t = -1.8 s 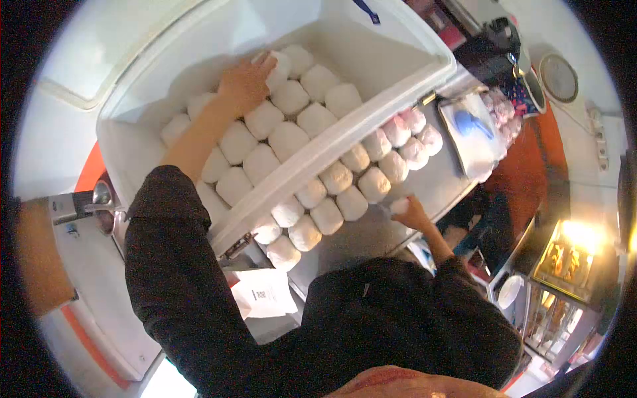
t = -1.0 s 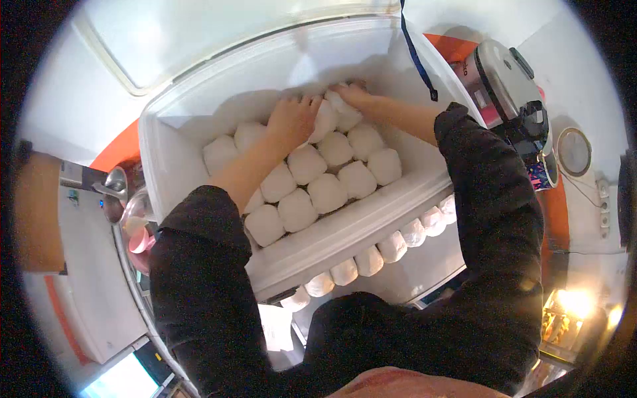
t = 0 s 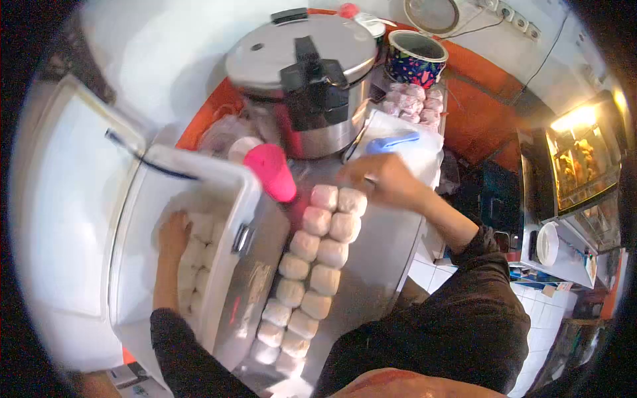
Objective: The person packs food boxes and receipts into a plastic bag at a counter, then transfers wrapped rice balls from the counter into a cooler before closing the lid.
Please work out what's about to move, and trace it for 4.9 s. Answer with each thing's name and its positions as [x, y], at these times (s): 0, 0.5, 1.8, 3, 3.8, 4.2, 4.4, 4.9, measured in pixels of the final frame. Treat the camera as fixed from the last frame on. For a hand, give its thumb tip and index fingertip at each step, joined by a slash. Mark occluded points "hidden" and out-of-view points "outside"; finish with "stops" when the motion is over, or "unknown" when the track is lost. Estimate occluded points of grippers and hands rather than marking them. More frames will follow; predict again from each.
white wrapped rice ball: hidden hidden [200, 229] hidden [184, 250] stops
white wrapped rice ball: [290, 364] [290, 364] [290, 364] [290, 364] [290, 364] [290, 364] [288, 365] outside
rice ball in red-printed wrapper: hidden [404, 101] [211, 211] stops
rice ball in red-printed wrapper: hidden hidden hidden [427, 62] [226, 221] [209, 235] stops
left hand: [189, 224]/[182, 212] [185, 235]/[179, 223] [194, 226]/[191, 211] [191, 213]/[182, 197] outside/[227, 388] [300, 379]/[293, 377] [296, 368]/[277, 374] outside
right hand: [359, 176]/[348, 171] [400, 107]/[400, 90] [183, 193]/[182, 194] [422, 61]/[421, 54] [226, 211]/[202, 223] [251, 312]/[235, 314] [317, 328]/[305, 329] outside

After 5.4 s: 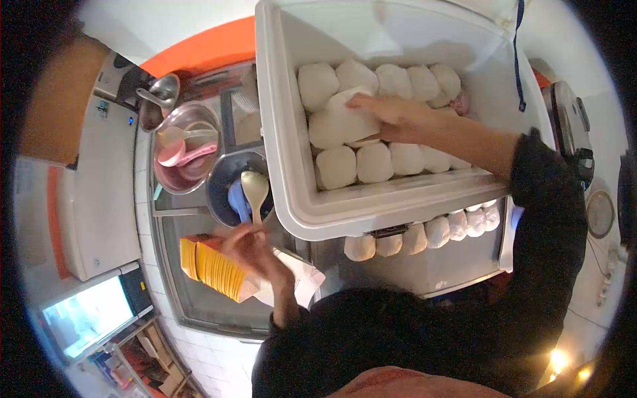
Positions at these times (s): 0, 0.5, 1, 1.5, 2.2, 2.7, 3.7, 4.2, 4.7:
white wrapped rice ball: [340, 119] [331, 131] stops
white wrapped rice ball: [329, 223] [327, 227] [398, 82] [360, 119] [369, 126] [377, 132] stops
white wrapped rice ball: [359, 247] [359, 247] [359, 247] [364, 247] [449, 115] [405, 122] [411, 132] stops
white wrapped rice ball: [388, 244] [388, 244] [388, 244] [388, 244] [388, 244] [388, 244] [391, 239] [375, 262] [214, 276]
white wrapped rice ball: [414, 239] [414, 239] [414, 239] [414, 239] [414, 239] [414, 239] [414, 239] [405, 248] [445, 102]
left hand: [306, 220]/[279, 196] [339, 238]/[313, 212] [348, 235]/[241, 240] [371, 257]/[359, 233] [463, 214]/[422, 86] [386, 139]/[388, 111] [406, 272]/[408, 250] [382, 279]/[387, 250] [298, 305]/[311, 220]
right hand: [341, 92]/[335, 98] [346, 117]/[360, 121] [411, 141]/[372, 81] [356, 124]/[365, 114] [479, 165]/[432, 98] [405, 119]/[404, 119] [472, 245]/[468, 237] [398, 263]/[401, 240] [450, 129]/[446, 92]

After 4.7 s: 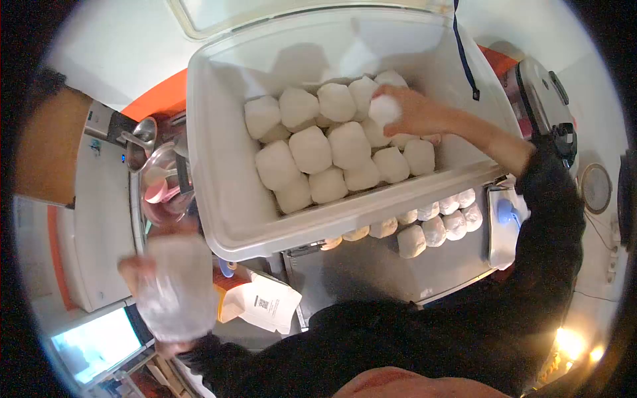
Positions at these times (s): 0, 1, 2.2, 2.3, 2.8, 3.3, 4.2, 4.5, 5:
white wrapped rice ball: [177, 289] [296, 183] [296, 195] [296, 195] [298, 190] [292, 183] [288, 190] stops
white wrapped rice ball: [385, 109] [386, 133] [380, 135] [380, 135] [377, 126] stops
white wrapped rice ball: [411, 241] [410, 241] [397, 116] [399, 113] [404, 118] stops
white wrapped rice ball: [433, 231] [433, 231] [433, 231] [433, 231] [433, 231] [433, 231] [438, 239] [505, 149] [325, 183]
left hand: [226, 309]/[224, 240] [311, 205]/[313, 175] [377, 145]/[385, 105] [375, 145]/[386, 106] [300, 201]/[305, 162] [296, 201]/[291, 160] [313, 142]/[303, 118] [265, 209]/[265, 183] [229, 211]/[245, 194]
right hand: [391, 136]/[385, 99] [400, 256]/[404, 234] [392, 135]/[406, 104] [392, 131]/[407, 108] [503, 220]/[498, 201] [373, 238]/[374, 209] [431, 249]/[433, 222] [439, 187]/[436, 136] [328, 203]/[322, 174]

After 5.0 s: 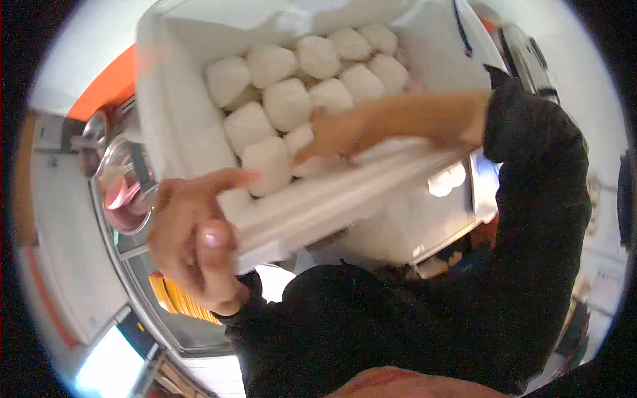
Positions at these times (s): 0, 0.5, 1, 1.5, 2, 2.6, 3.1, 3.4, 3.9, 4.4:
white wrapped rice ball: [440, 184] [440, 184] [420, 195] [350, 256] [214, 349] [380, 126] [386, 115] stops
white wrapped rice ball: [456, 175] [458, 171] [455, 172] [404, 101] [358, 133] [354, 131] stops
white wrapped rice ball: [458, 151] [458, 151] [458, 151] [458, 151] [458, 151] [477, 156] [527, 144] [565, 134] [410, 108] [412, 102]
white wrapped rice ball: [327, 207] [327, 207] [327, 207] [327, 207] [327, 207] hidden hidden hidden hidden [319, 289]
left hand: [216, 223]/[229, 186] [426, 214]/[433, 204] [436, 210]/[440, 203] [360, 269]/[361, 256] [343, 297]/[335, 210] [366, 146]/[395, 123] [412, 114]/[414, 89] [380, 258]/[405, 226] [313, 223]/[300, 209] [326, 297]/[293, 247]
right hand: [322, 176]/[306, 141] [448, 178]/[459, 163] [448, 175]/[461, 162] [415, 122]/[391, 82] [378, 134]/[360, 123] [468, 156]/[468, 148] [461, 158]/[465, 149] [546, 122]/[555, 106] [409, 110]/[401, 93] [360, 229]/[353, 206]

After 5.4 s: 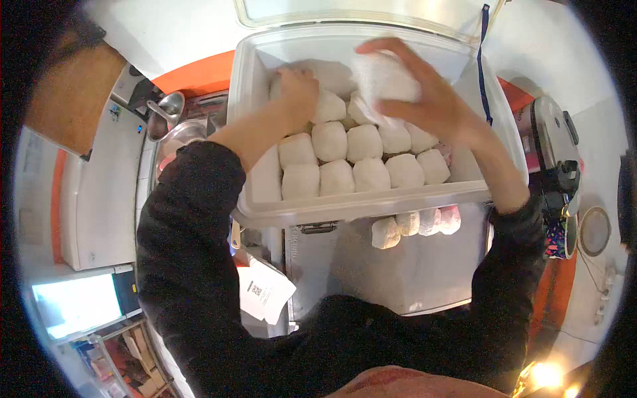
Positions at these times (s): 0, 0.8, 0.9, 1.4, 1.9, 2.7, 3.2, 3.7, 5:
white wrapped rice ball: [284, 88] [294, 98] stops
white wrapped rice ball: [383, 88] [332, 97] stops
white wrapped rice ball: [385, 233] [385, 233] [391, 231] [397, 291] [369, 101] [372, 97] stops
white wrapped rice ball: [408, 223] [408, 223] [412, 217] [411, 247] [432, 92] [405, 99] stops
white wrapped rice ball: [429, 221] [429, 221] [429, 221] [429, 221] [429, 221] [430, 219] [414, 285] hidden hidden
white wrapped rice ball: [449, 219] [449, 219] [449, 219] [449, 219] [449, 219] [451, 218] [518, 206] [346, 134] hidden
left hand: [301, 107]/[311, 87] [389, 271]/[393, 250] [391, 253]/[400, 236] [376, 305]/[391, 262] [368, 103]/[380, 82] [437, 245]/[449, 224] [415, 307]/[446, 266] [290, 145]/[315, 124] [526, 267]/[531, 259]
right hand: [375, 119]/[367, 58] [415, 257]/[416, 250] [406, 243]/[403, 232] [412, 267]/[406, 239] [437, 118]/[424, 81] [458, 217]/[465, 204] [521, 209]/[521, 199] [358, 121]/[356, 98] [534, 269]/[543, 260]

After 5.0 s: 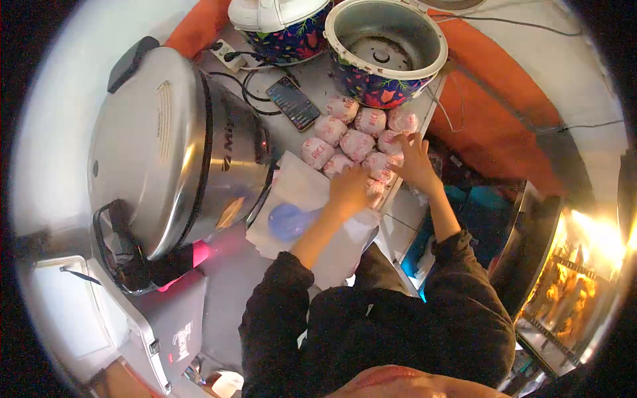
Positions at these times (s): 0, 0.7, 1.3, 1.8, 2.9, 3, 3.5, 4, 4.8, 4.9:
rice ball in red-printed wrapper: [371, 191] [374, 194] outside [157, 289] [163, 303] [163, 302] hidden hidden [142, 332] [142, 332]
rice ball in red-printed wrapper: [400, 159] [405, 141] [212, 267] [116, 316] [147, 295] [147, 295] hidden hidden hidden hidden
rice ball in red-printed wrapper: [402, 120] [402, 120] [402, 120] [402, 120] [402, 120] [402, 120] [402, 120] [380, 166] [151, 284] [135, 313]
left hand: [366, 189]/[364, 169] [378, 203]/[380, 178] outside/[144, 391] [156, 308]/[136, 292] [159, 324]/[146, 304] [159, 323]/[147, 303] [152, 307]/[147, 291] [132, 329]/[126, 315] [148, 364]/[151, 358] [149, 362]/[152, 357]
right hand: [392, 164]/[393, 135] [398, 150]/[407, 127] [196, 280]/[185, 221] [120, 328]/[114, 312] [123, 347]/[118, 340] [136, 342]/[131, 334] [387, 163]/[392, 148] [339, 179]/[360, 139] [148, 282]/[142, 273] [127, 310]/[124, 302]

